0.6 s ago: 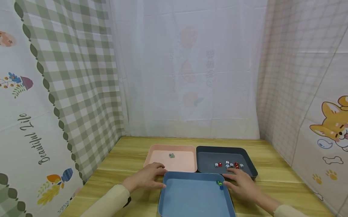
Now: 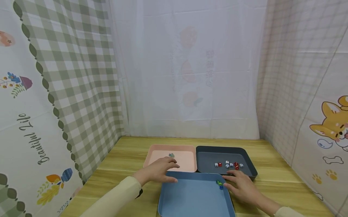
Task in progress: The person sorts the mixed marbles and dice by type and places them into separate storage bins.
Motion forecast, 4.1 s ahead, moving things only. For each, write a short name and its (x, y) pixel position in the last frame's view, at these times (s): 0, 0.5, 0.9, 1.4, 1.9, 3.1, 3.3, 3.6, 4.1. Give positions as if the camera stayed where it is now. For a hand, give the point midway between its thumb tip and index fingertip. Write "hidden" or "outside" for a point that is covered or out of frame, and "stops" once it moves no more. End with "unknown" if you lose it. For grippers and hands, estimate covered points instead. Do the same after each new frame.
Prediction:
left hand: (182, 176) (195, 175) (206, 177) (213, 179) (217, 181) (222, 184) (222, 185) (221, 186) (219, 186)

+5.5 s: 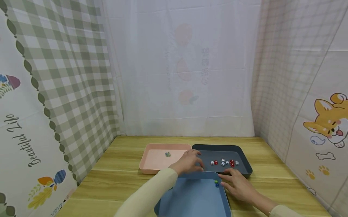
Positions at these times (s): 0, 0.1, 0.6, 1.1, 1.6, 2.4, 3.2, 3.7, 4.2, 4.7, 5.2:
green glass marble: (203, 169) (202, 168) (194, 161) (184, 154) (172, 148) (165, 154) stops
left hand: (207, 172) (206, 170) (198, 165) (188, 157) (176, 150) (168, 157) (169, 150) (182, 149) (200, 158) (215, 175) (220, 183)

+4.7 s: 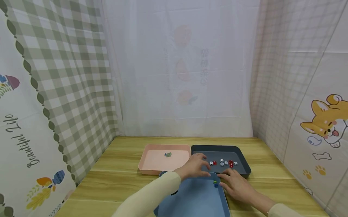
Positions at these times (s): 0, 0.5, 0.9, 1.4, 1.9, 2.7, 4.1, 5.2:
blue glass marble: (216, 186) (216, 186) (216, 186) hidden hidden (206, 165) (167, 152) (170, 153)
left hand: (214, 175) (218, 183) (219, 186) (221, 190) (221, 189) (209, 168) (170, 154) (171, 150)

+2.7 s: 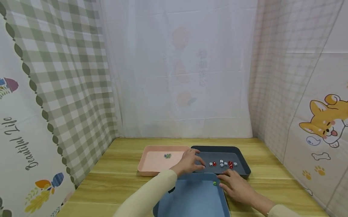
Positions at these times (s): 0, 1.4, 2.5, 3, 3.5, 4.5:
blue glass marble: (206, 166) (166, 154) (169, 154) stops
left hand: (208, 169) (169, 156) (171, 151) (176, 150) (190, 153) (214, 177)

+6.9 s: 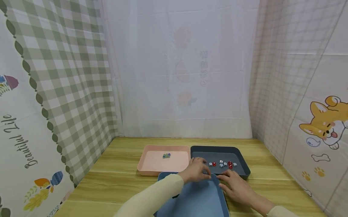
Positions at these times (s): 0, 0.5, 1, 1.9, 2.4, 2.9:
green and yellow glass marble: (210, 175) (200, 164) (186, 152) (166, 155) stops
left hand: (215, 179) (204, 168) (189, 155) (170, 157) (170, 159) (170, 156)

